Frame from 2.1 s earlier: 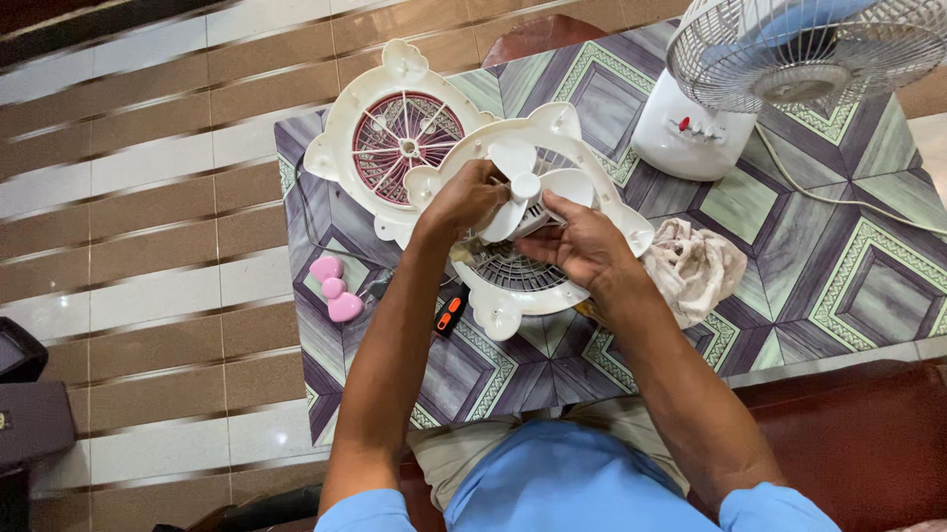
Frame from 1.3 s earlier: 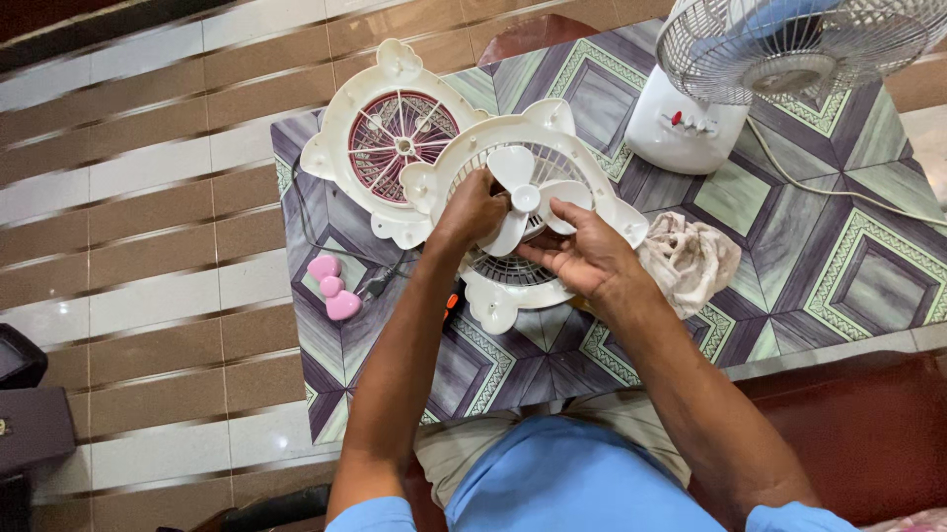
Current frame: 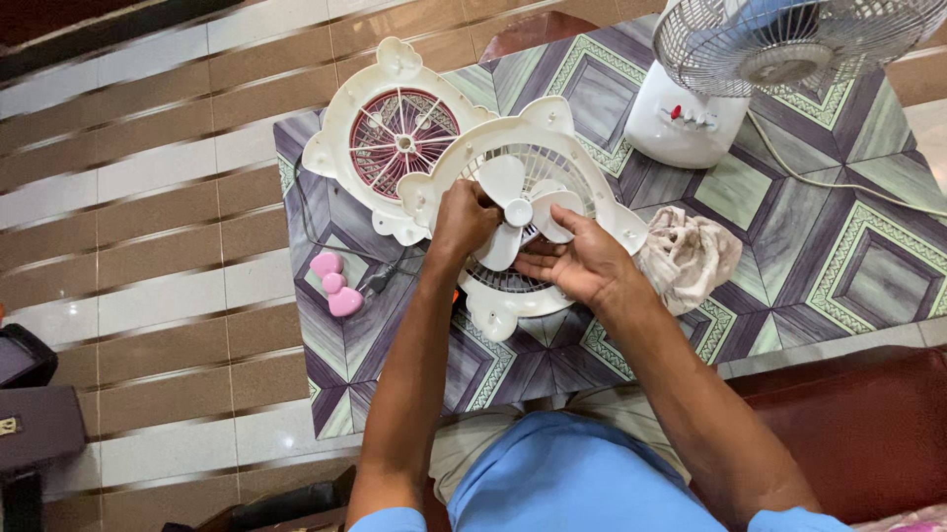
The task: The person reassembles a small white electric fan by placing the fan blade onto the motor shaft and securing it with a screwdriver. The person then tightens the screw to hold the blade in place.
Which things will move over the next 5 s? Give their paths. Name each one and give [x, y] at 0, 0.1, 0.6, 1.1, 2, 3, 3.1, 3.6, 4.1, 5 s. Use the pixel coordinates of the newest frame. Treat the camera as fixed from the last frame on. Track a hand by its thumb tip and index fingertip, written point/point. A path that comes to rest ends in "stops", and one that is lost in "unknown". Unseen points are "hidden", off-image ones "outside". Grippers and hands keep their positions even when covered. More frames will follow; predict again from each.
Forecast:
left hand: [498, 212]/[501, 201] [497, 210]/[497, 200] [489, 207]/[489, 205] [512, 221]/[473, 169] [509, 270]/[497, 168] [483, 246]/[499, 176] [479, 246]/[499, 179] [472, 251]/[506, 177] [477, 257]/[516, 181] [453, 232]/[431, 226]
right hand: [558, 209]/[534, 222] [557, 204]/[529, 215] [572, 221]/[603, 193] [525, 237]/[534, 200] [582, 226]/[572, 207] [572, 221]/[554, 211] [576, 224]/[554, 213] [581, 226]/[552, 203] [584, 228]/[553, 215] [579, 215]/[605, 196]

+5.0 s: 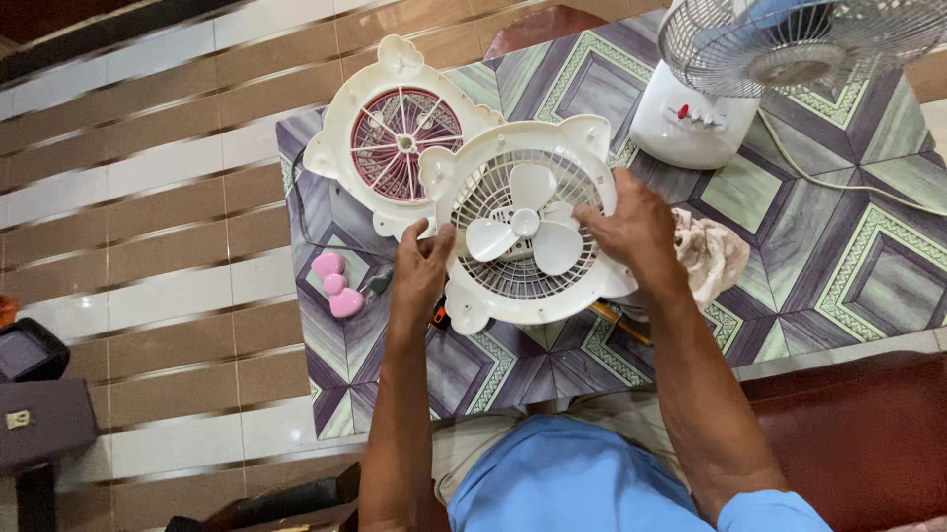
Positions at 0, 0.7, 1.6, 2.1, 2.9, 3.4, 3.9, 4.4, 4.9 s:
white three-blade fan propeller: [525, 223] [520, 213] [540, 216] [540, 220] [524, 229] [531, 227] [525, 230] [506, 231] [506, 231]
yellow screwdriver: [618, 321] [618, 321] [601, 348] [590, 366] [548, 238] [530, 237] [517, 229] stops
left hand: [449, 231]/[427, 224] [477, 256]/[469, 242] [508, 251]/[516, 180] [510, 253]/[520, 178] [518, 270]/[524, 176] [500, 261]/[518, 168] [520, 246]/[524, 156] [493, 264]/[472, 238] [500, 273]/[482, 243]
right hand: [576, 214]/[604, 195] [581, 186]/[607, 159] [590, 316]/[601, 296] [602, 385]/[586, 361] [546, 255]/[560, 216] [543, 252]/[528, 216] [508, 248]/[493, 201] [503, 248]/[492, 197] [505, 249]/[480, 210]

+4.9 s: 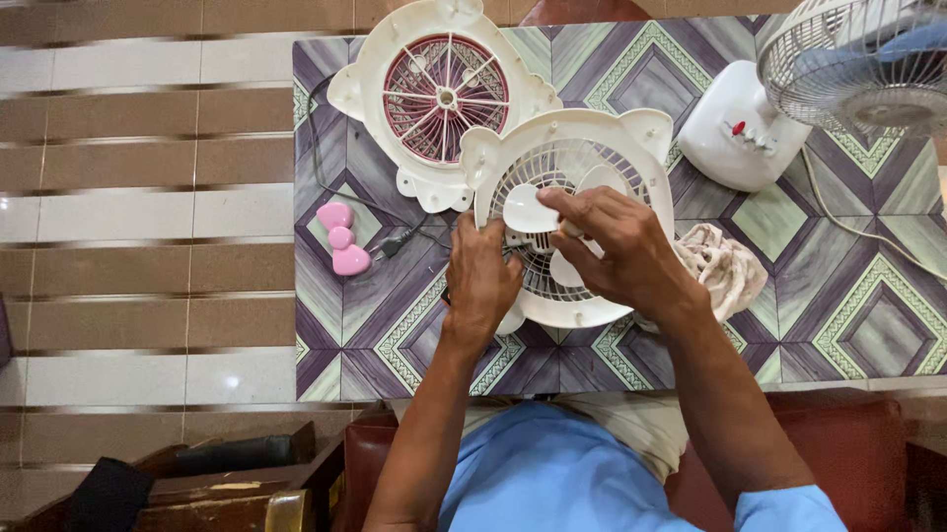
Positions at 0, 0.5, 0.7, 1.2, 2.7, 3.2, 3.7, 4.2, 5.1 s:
white three-blade fan propeller: [562, 222] [562, 222] [562, 222] [562, 222] [582, 216] [583, 216] [585, 215] [590, 216] [594, 221]
left hand: [513, 258]/[499, 223] [516, 259]/[502, 233] [520, 261]/[502, 231] [541, 255]/[519, 201] [555, 241]/[553, 188] [550, 247]/[562, 190] [549, 241]/[561, 188] [556, 247]/[559, 191] [556, 251]/[566, 192]
right hand: [548, 237]/[538, 190] [563, 246]/[563, 189] [550, 233]/[569, 180] [560, 243]/[558, 193] [553, 249]/[559, 200] [565, 251]/[553, 195] [562, 238]/[579, 184] [565, 241]/[567, 199] [577, 246]/[566, 208]

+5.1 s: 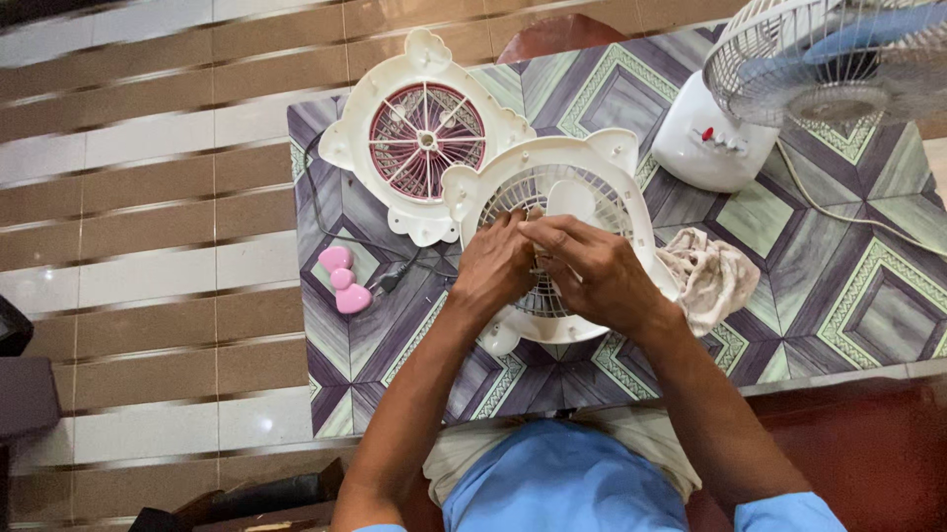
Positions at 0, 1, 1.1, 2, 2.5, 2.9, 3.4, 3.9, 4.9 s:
left hand: [535, 267]/[537, 211] [522, 276]/[532, 215] [522, 277]/[530, 214] [539, 301]/[541, 259] [536, 291]/[539, 253] stops
right hand: [542, 262]/[524, 229] [543, 257]/[537, 226] [550, 260]/[546, 230] [553, 224]/[549, 188] [551, 219]/[543, 184] [554, 213]/[549, 180] [562, 213]/[552, 175] [547, 220]/[547, 181] [538, 218]/[534, 169]

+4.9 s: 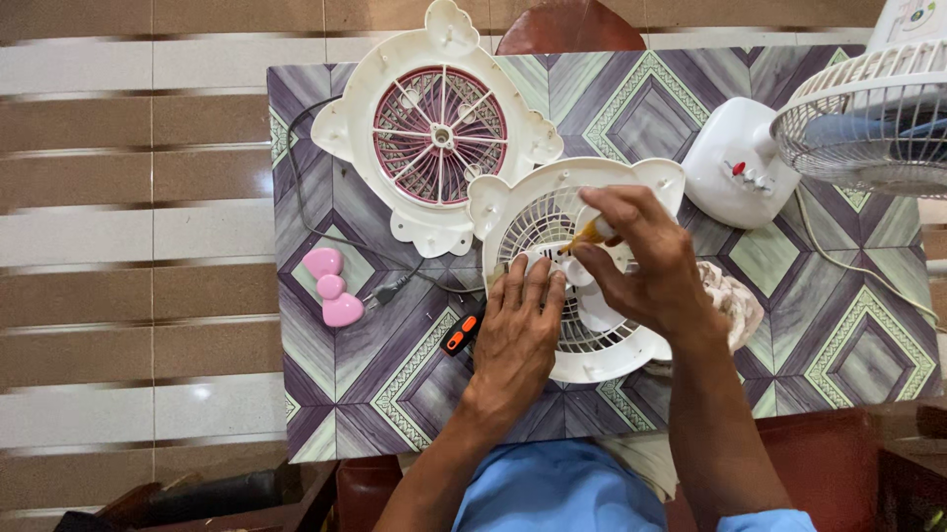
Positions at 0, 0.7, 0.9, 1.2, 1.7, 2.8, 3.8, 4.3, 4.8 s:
left hand: [542, 316]/[555, 269] [546, 316]/[559, 273] [546, 318]/[558, 274] [546, 314]/[559, 272] [547, 313]/[558, 271] [558, 282]/[557, 232] [561, 244]/[573, 231] [540, 317]/[557, 225] [533, 274]/[537, 232]
right hand: [576, 249]/[588, 198] [592, 244]/[587, 211] [586, 241]/[591, 201] [601, 234]/[605, 201] [589, 244]/[586, 206] [574, 240]/[578, 205] [574, 248]/[584, 193] [555, 249]/[575, 199] [564, 243]/[586, 198]

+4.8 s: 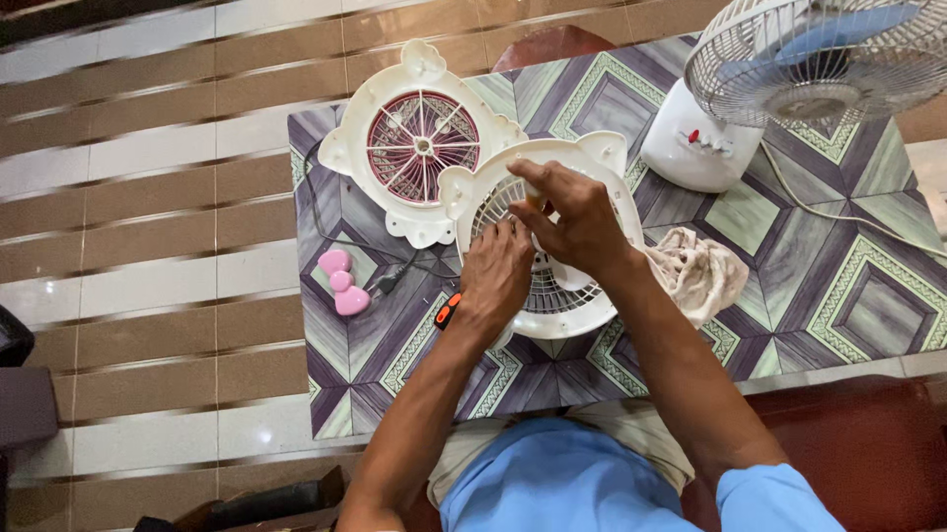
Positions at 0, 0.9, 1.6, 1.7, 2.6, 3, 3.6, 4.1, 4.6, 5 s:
white fan housing with grille: [549, 238] [550, 236] [550, 238] [549, 233] [545, 231] [536, 222] [521, 207] [540, 217] [543, 210] [549, 218]
white three-blade fan propeller: [550, 251] [553, 251] [554, 249] [550, 243] [540, 242] [532, 221] [521, 207] [544, 219] [541, 209] [553, 223]
yellow screwdriver: [536, 201] [530, 204] [528, 201] [526, 203] [517, 212] [514, 216] [520, 217] [541, 237] [544, 246] [548, 237]
left hand: [518, 259]/[515, 221] [518, 260]/[517, 227] [517, 260]/[516, 225] [517, 259]/[514, 223] [517, 275]/[513, 233] [552, 296]/[521, 241] [485, 265]/[441, 253] [486, 255]/[481, 237] [489, 223]/[482, 221] [493, 242]/[498, 235]
right hand: [514, 207]/[516, 162] [504, 211]/[507, 169] [507, 215]/[499, 164] [511, 209]/[506, 170] [503, 225]/[508, 189] [508, 234]/[515, 201] [516, 235]/[529, 207] [538, 252]/[551, 235] [541, 263]/[552, 248] [556, 256]/[562, 245]

